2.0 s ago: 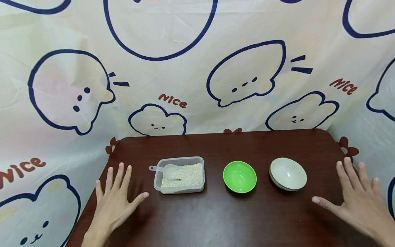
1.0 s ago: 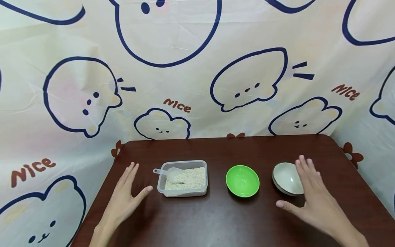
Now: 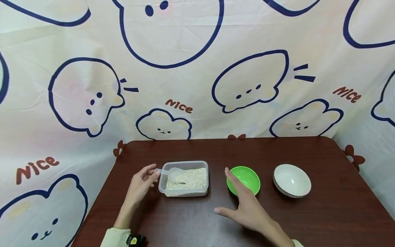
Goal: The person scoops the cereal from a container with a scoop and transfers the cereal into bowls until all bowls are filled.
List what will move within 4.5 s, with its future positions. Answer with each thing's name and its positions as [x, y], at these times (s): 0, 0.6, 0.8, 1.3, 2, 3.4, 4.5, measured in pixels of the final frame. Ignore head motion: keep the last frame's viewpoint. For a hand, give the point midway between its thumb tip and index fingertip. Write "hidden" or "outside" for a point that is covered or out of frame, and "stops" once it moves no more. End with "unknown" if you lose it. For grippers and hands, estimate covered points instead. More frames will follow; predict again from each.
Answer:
translucent plastic scoop: [174, 174] [175, 172] [177, 172] [176, 172] [175, 174] [183, 172] [179, 173]
left hand: [154, 168] [160, 166] [165, 166] [165, 170] [164, 173] [173, 171] [167, 172]
right hand: [216, 188] [202, 186] [202, 185] [199, 181] stops

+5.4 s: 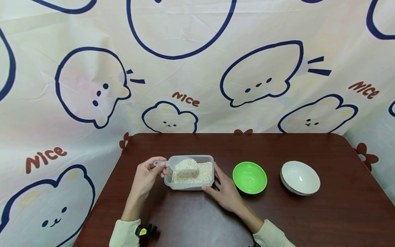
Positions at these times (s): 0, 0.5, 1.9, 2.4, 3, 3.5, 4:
translucent plastic scoop: [178, 163] [179, 162] [231, 163] [236, 167] [239, 171] [235, 167] [229, 164]
left hand: [162, 162] [163, 159] [216, 159] [223, 162] [227, 164] [224, 162] [215, 159]
right hand: [205, 174] [208, 171] [256, 173] [255, 180] stops

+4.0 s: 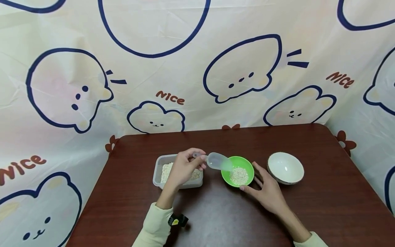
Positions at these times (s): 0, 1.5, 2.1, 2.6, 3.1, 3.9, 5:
translucent plastic scoop: [216, 161] [158, 168] [153, 169] [161, 172] [168, 174] [173, 173] [170, 162]
left hand: [202, 156] [143, 165] [139, 165] [147, 169] [157, 171] [160, 170] [152, 160]
right hand: [243, 173] [198, 177] [195, 175] [195, 174] [193, 172] [194, 173] [198, 169]

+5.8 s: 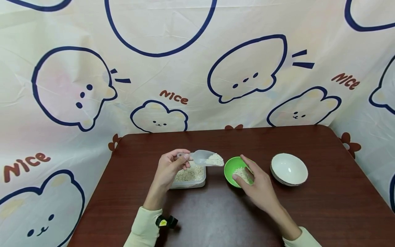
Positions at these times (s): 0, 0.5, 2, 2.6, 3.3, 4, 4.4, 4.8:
translucent plastic scoop: [202, 158] [220, 160] [225, 161] [222, 160] [184, 159] [162, 165] [159, 164] [166, 165]
left hand: [186, 155] [204, 155] [213, 155] [207, 154] [169, 156] [147, 162] [146, 160] [152, 162]
right hand: [233, 166] [246, 170] [246, 176] [247, 174] [231, 169] [208, 173] [200, 174] [196, 173]

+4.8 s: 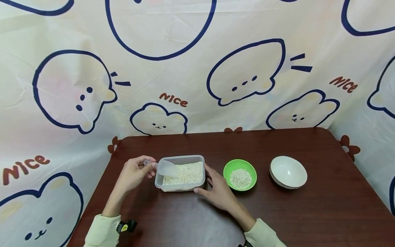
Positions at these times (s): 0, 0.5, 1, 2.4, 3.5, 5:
translucent plastic scoop: [165, 167] [175, 171] [181, 171] [175, 167] [178, 160] [225, 164]
left hand: [152, 164] [163, 167] [171, 168] [160, 165] [162, 158] [211, 158]
right hand: [195, 175] [195, 174] [195, 174] [195, 174] [210, 167] [244, 178]

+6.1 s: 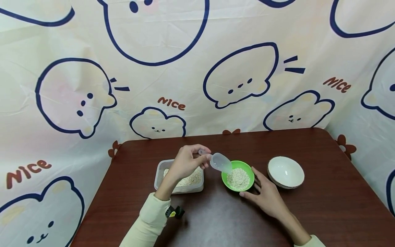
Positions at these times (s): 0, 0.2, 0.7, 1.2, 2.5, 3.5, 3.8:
translucent plastic scoop: [219, 162] [218, 161] [198, 160] [171, 166] [159, 173] [172, 178] [177, 178]
left hand: [207, 156] [204, 155] [181, 156] [156, 163] [148, 171] [164, 176] [169, 177]
right hand: [242, 179] [242, 179] [240, 175] [222, 178] [195, 180] [194, 177] [194, 177]

